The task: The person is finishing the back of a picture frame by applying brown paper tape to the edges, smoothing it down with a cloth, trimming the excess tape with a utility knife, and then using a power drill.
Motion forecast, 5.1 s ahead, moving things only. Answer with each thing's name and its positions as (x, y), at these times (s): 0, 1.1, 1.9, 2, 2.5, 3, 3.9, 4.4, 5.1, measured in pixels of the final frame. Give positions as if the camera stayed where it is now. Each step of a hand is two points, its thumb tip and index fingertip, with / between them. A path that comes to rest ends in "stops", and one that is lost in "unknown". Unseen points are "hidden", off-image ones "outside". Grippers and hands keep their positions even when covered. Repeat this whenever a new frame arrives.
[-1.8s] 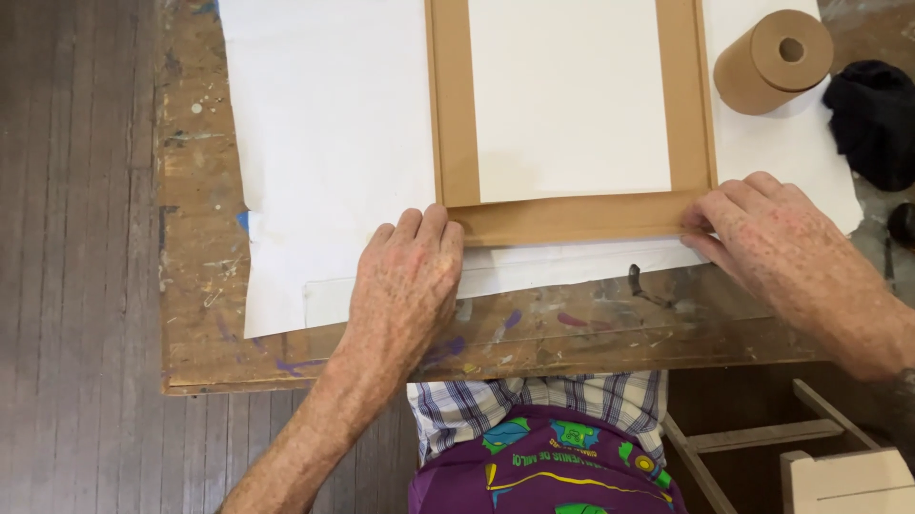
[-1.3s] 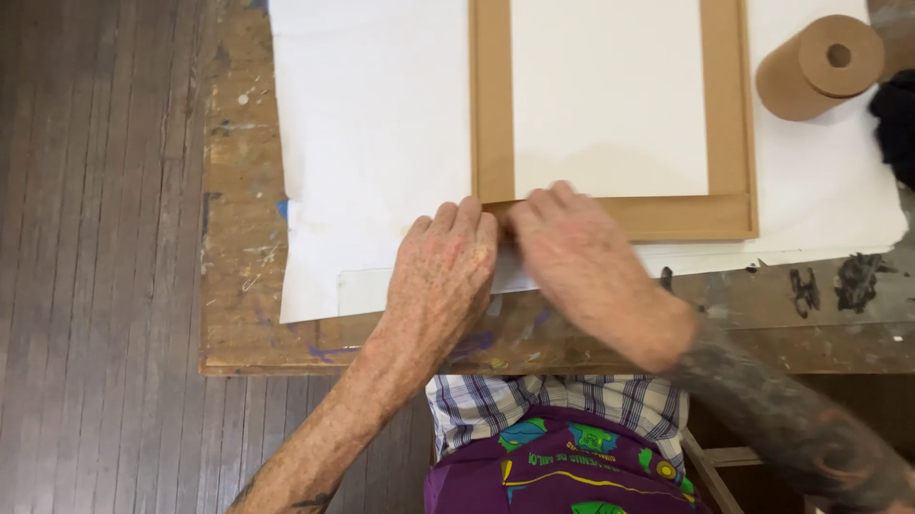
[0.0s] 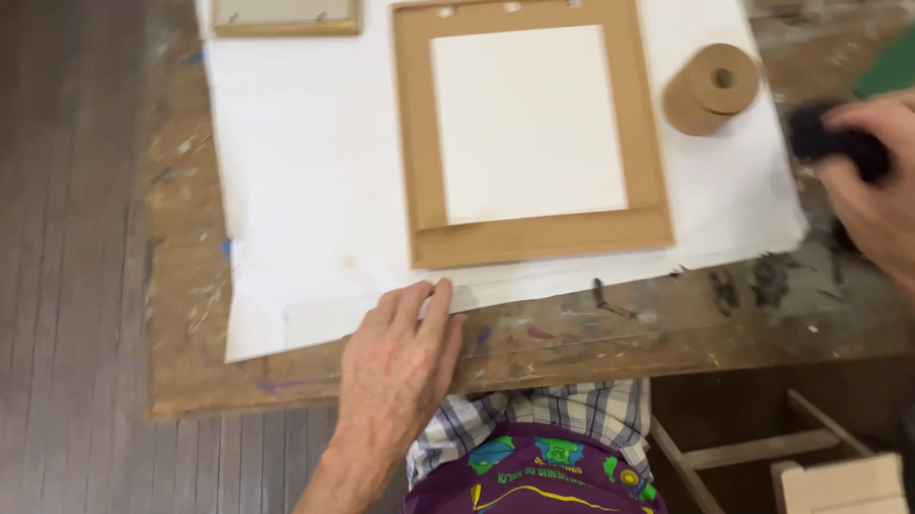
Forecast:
wooden picture frame with white backing: (528, 124) (509, 122) (506, 117) (507, 116) (507, 115) (510, 114) (511, 120) (518, 125) (523, 132)
black cloth: (836, 140) (367, 222) (333, 228) (327, 229) (327, 229) (363, 223) (356, 244) (575, 211) (665, 148)
left hand: (461, 322)/(444, 282) (511, 312)/(459, 267) (508, 311)/(463, 273) (515, 313)/(459, 263) (525, 316)/(459, 264) (524, 315)/(456, 258) (532, 317)/(462, 269) (519, 321)/(462, 268) (517, 318)/(461, 273)
right hand: (834, 155)/(833, 125) (465, 237)/(419, 236) (447, 268)/(413, 250) (436, 258)/(409, 252) (432, 250)/(410, 251) (443, 247)/(415, 249) (426, 234)/(419, 250) (640, 251)/(587, 251) (693, 191)/(651, 170)

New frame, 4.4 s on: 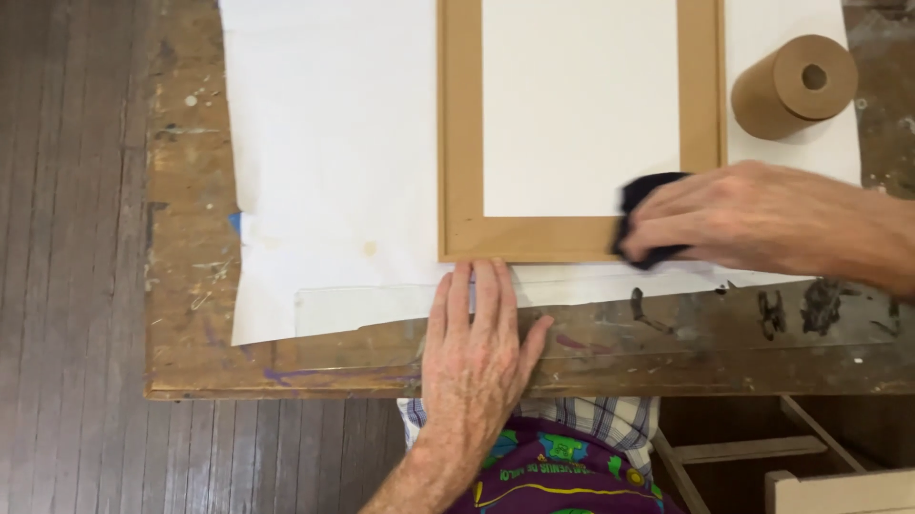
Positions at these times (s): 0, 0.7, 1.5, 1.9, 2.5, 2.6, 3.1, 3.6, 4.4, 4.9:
black cloth: (650, 218) (756, 158) (685, 214) (487, 226) (456, 223) (451, 217) (443, 201) (433, 228) (464, 172) (618, 227)
left hand: (553, 323)/(497, 261) (552, 321)/(497, 267) (555, 323)/(498, 264) (569, 324)/(500, 260) (567, 319)/(504, 267) (567, 318)/(503, 270) (569, 318)/(502, 268) (571, 319)/(509, 272) (566, 320)/(503, 260) (559, 328)/(496, 258)
right hand: (691, 259)/(633, 254) (770, 202)/(725, 173) (727, 260)/(666, 249) (512, 237)/(481, 227) (475, 248)/(449, 234) (479, 256)/(449, 241) (459, 218)/(449, 210) (454, 236)/(448, 243) (475, 195)/(455, 177) (650, 250)/(599, 250)

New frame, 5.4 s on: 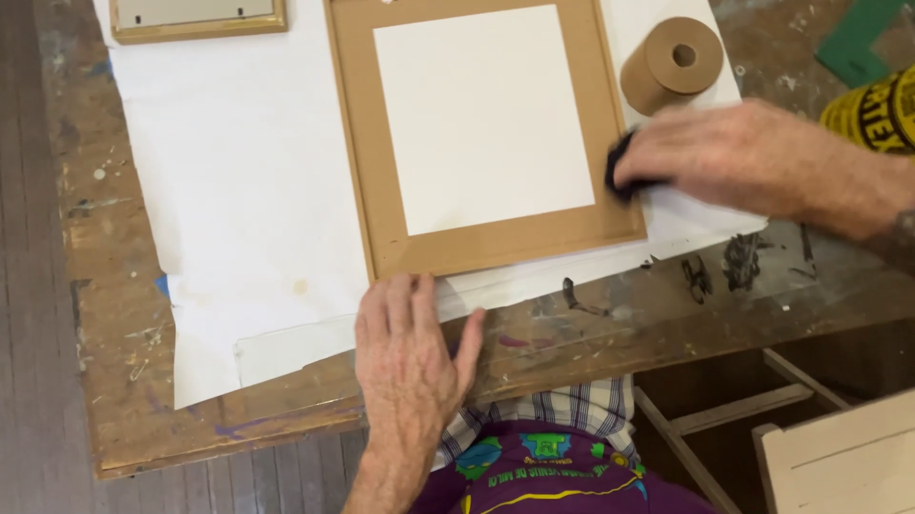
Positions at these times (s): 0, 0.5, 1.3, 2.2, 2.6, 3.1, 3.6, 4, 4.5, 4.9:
wooden picture frame with white backing: (485, 120) (482, 124) (482, 121) (483, 117) (479, 126) outside (508, 51) (466, 124) (456, 132) (456, 132)
black cloth: (628, 166) (646, 220) (641, 210) (750, 143) stops
roll of brown paper tape: (672, 66) (672, 66) (672, 66) (672, 66) (672, 66) (672, 66) (672, 66) (672, 66) (672, 66) (727, 50)
left hand: (484, 317)/(424, 275) (585, 306)/(537, 259) (585, 311)/(538, 256) (587, 353)/(548, 277) (533, 307)/(494, 273) (400, 271)/(262, 198) outside outside (645, 111)/(737, 9) (724, 112)/(703, 12)
right hand: (679, 195)/(618, 179) (680, 228)/(632, 228) (661, 229)/(634, 209) (721, 128)/(744, 26) outside/(469, 2) unknown

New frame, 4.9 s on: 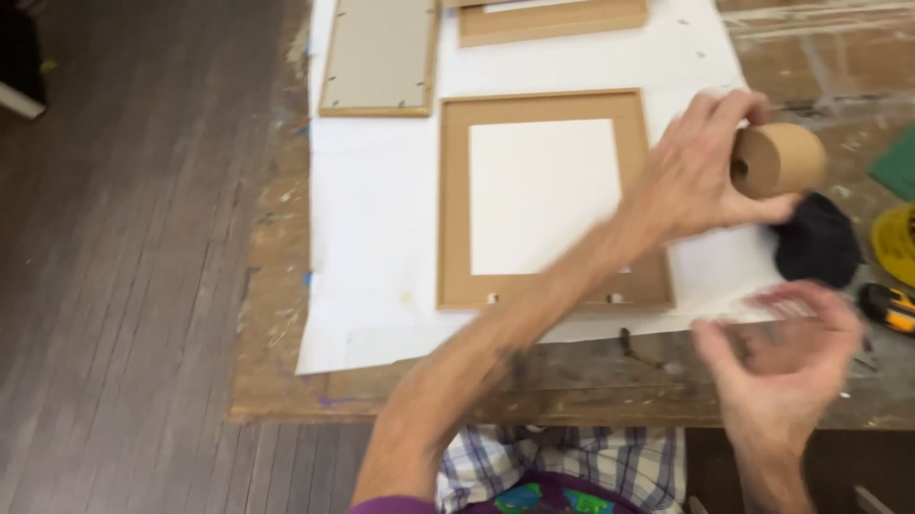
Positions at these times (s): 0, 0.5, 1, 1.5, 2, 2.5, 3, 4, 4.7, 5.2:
roll of brown paper tape: (778, 161) (497, 323) (453, 337) (466, 329) (528, 348) (537, 336) (528, 323) (515, 277) stops
left hand: (770, 204)/(754, 133) (466, 315)/(488, 292) (415, 323)/(442, 290) (426, 316)/(446, 284) (496, 326)/(517, 293) (502, 321)/(526, 288) (469, 328)/(481, 288) (441, 304)/(430, 298) stops
right hand: (688, 330)/(769, 295) (522, 365)/(495, 276) (483, 130)/(457, 120) (490, 130)/(460, 131) (657, 122)/(640, 110) (643, 274)/(627, 196) (528, 365)/(527, 289) (511, 313)/(516, 255) stops

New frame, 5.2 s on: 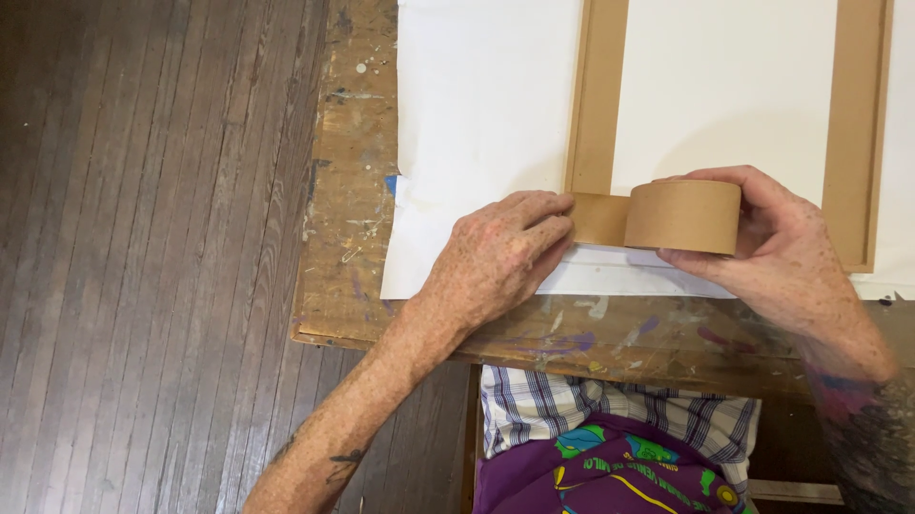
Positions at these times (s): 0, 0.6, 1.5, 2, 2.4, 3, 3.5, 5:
roll of brown paper tape: (683, 217) (685, 219) outside outside outside outside outside outside
left hand: (568, 233)/(566, 225) (571, 234)/(563, 232) (569, 249)/(573, 235) (562, 250)/(568, 237) (562, 249)/(566, 237) (557, 251)/(562, 239) (560, 252)/(562, 241) (844, 252)/(834, 228)
right hand: (663, 259)/(681, 190) (662, 265)/(678, 192) outside outside outside outside (914, 309)/outside outside

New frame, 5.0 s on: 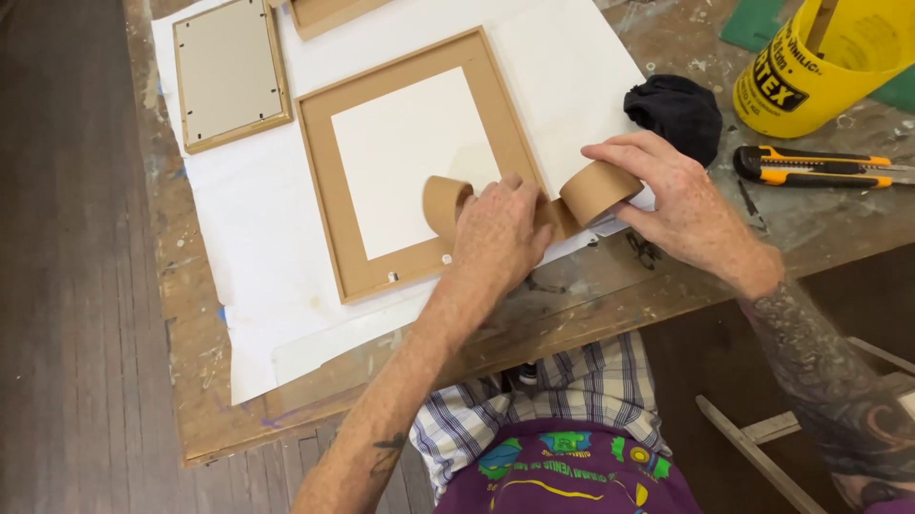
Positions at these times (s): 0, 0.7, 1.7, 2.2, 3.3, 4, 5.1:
roll of brown paper tape: (600, 191) (600, 171) (610, 134) stops
left hand: (547, 222)/(537, 208) (618, 330)/(613, 266) (614, 178)/(617, 183) (617, 195)/(613, 185) (617, 195)/(610, 190) (606, 211)/(603, 202) (569, 199)/(578, 184)
right hand: (623, 203)/(587, 148) (615, 165)/(587, 126) (639, 182)/(632, 178) (644, 177)/(641, 173) (652, 178)/(647, 178) (675, 193)/(668, 189) (654, 197)/(654, 189)

